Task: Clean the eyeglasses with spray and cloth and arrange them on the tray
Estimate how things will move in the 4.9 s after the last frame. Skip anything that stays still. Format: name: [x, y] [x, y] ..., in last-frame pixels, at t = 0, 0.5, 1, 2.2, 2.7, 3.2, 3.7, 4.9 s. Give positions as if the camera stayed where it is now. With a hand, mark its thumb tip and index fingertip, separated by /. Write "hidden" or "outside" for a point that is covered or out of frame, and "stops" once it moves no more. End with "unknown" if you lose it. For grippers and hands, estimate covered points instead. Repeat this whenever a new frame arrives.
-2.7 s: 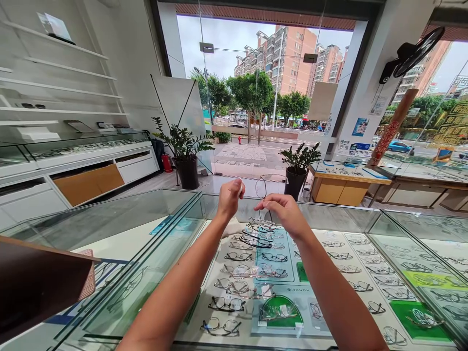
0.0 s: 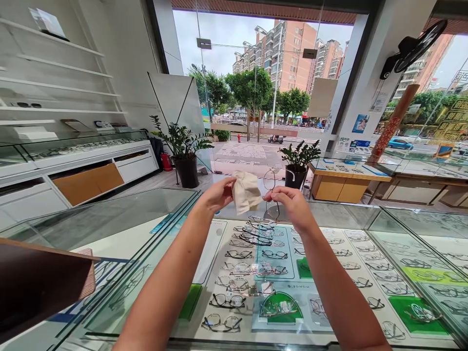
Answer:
thin metal-frame eyeglasses: [271, 193] [270, 194] [265, 194] [260, 196] [261, 196] [264, 192] [273, 190] [272, 183]
beige cleaning cloth: [246, 192] [250, 198] [252, 200] [253, 199] [250, 199] [252, 197] [264, 212] [269, 206]
left hand: [239, 179]/[239, 185] [256, 180]/[257, 186] [263, 184]/[264, 192] [257, 181]/[260, 188] [260, 190]/[263, 184] [254, 176]/[262, 180] [270, 188]/[275, 201] [272, 190]/[275, 192]
right hand: [271, 194]/[267, 201] [270, 193]/[265, 201] [266, 196]/[259, 203] [258, 200]/[251, 208] [261, 200]/[256, 208] [265, 195]/[259, 199] [279, 183]/[274, 183] [274, 185]/[274, 186]

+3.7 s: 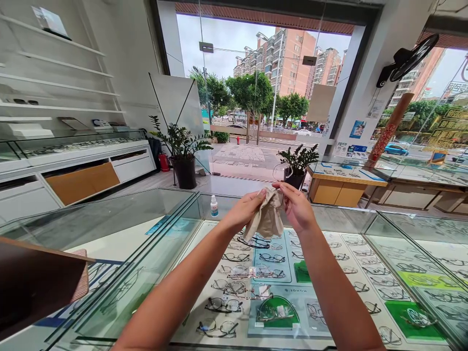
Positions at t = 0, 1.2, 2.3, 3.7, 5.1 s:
thin metal-frame eyeglasses: [273, 192] [272, 185] [272, 187] [276, 192] [263, 176]
beige cleaning cloth: [267, 214] [268, 208] [267, 213] [237, 215] hidden
left hand: [270, 190]/[275, 203] [273, 192]/[275, 195] [268, 186]/[272, 194] [240, 184]/[235, 178] [258, 183]/[242, 174]
right hand: [279, 185]/[274, 186] [274, 187]/[274, 189] [270, 190]/[271, 191] [283, 187]/[279, 192] [278, 188]/[290, 175]

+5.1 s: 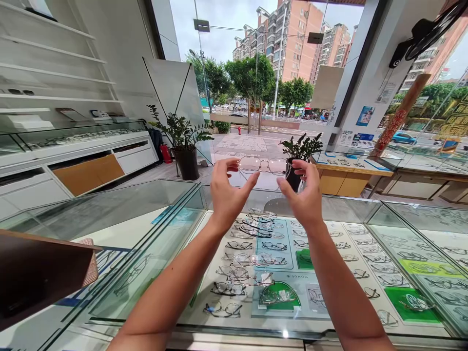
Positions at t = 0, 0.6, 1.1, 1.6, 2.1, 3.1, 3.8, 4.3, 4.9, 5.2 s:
right hand: [280, 178]/[292, 164] [275, 177]/[286, 167] [276, 177]/[291, 169] [279, 177]/[292, 166] [279, 177]/[290, 165] [275, 178]/[288, 167] [274, 178]/[285, 169] [292, 170]/[292, 170] stops

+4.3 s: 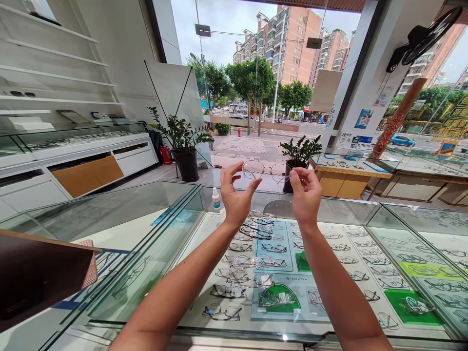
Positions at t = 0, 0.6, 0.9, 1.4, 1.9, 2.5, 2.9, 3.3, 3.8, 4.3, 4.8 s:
thin metal-frame eyeglasses: [265, 170] [267, 171] [267, 171] [267, 171] [269, 177] [271, 187] [273, 181] [266, 183] [257, 219] hidden hidden
left hand: [260, 179]/[244, 163] [261, 180]/[244, 165] [260, 179]/[247, 164] [261, 178]/[247, 162] [266, 185]/[260, 163] [267, 191]/[265, 165] [259, 178]/[255, 173] [273, 187]/[268, 190] [254, 219]/[253, 221] [254, 245]/[257, 244] [255, 239]/[257, 237]
right hand: [292, 172]/[292, 172] [293, 171]/[294, 170] [294, 171]/[293, 172] [293, 172]/[294, 171] [282, 179]/[280, 177] [274, 187]/[274, 191] [275, 182]/[275, 184] [269, 189]/[263, 187] [284, 184]/[300, 202] [275, 186]/[299, 206] [275, 183]/[298, 207]

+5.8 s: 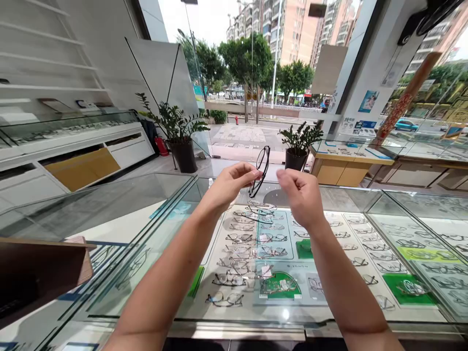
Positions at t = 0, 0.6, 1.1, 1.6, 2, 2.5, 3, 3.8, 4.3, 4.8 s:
black round-frame eyeglasses: [260, 173] [272, 173] [244, 156] [256, 159] [261, 161] [266, 169] [270, 174] [271, 175] [275, 176] [276, 175]
left hand: [263, 173]/[257, 177] [272, 177]/[265, 181] [245, 155]/[238, 162] [257, 164]/[251, 167] [261, 167]/[255, 170] [264, 173]/[258, 177] [269, 176]/[262, 179] [266, 174]/[266, 176] [218, 169]/[209, 160] [222, 173]/[218, 176]
right hand: [278, 171]/[292, 196] [274, 173]/[277, 176] [284, 170]/[286, 174] [272, 180]/[262, 169] [266, 184]/[256, 166] [287, 169]/[290, 149] [265, 182]/[262, 168] [265, 177]/[261, 179] [271, 176]/[265, 180] [273, 175]/[268, 181]

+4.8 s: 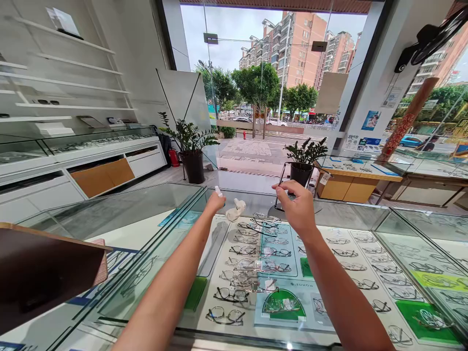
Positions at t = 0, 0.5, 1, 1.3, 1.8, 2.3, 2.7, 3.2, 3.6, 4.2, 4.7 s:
black round-frame eyeglasses: [282, 187] [273, 191] [264, 198] [265, 198] [280, 188] [278, 187] [278, 187] [277, 187] [278, 187] [277, 188] [273, 190]
small white spray bottle: [219, 196] [233, 186] [252, 195] [253, 194] [262, 203] [228, 198] [217, 196] stops
beige cleaning cloth: [235, 210] [235, 210] [235, 210] [235, 210] [235, 210] [235, 210] [235, 210] [235, 210] [235, 210] [241, 197] [253, 198]
left hand: [231, 185]/[227, 187] [223, 159]/[233, 191] [258, 179]/[252, 203] [259, 179]/[253, 203] [275, 195]/[256, 211] unknown
right hand: [278, 188]/[274, 193] [271, 192]/[268, 200] [263, 200]/[258, 208] [263, 201]/[257, 208] [278, 187]/[270, 191] [277, 187]/[270, 191] [277, 187]/[269, 192] [276, 187]/[269, 192] [277, 187]/[270, 191] [276, 188]/[271, 194] [272, 189]/[266, 197]

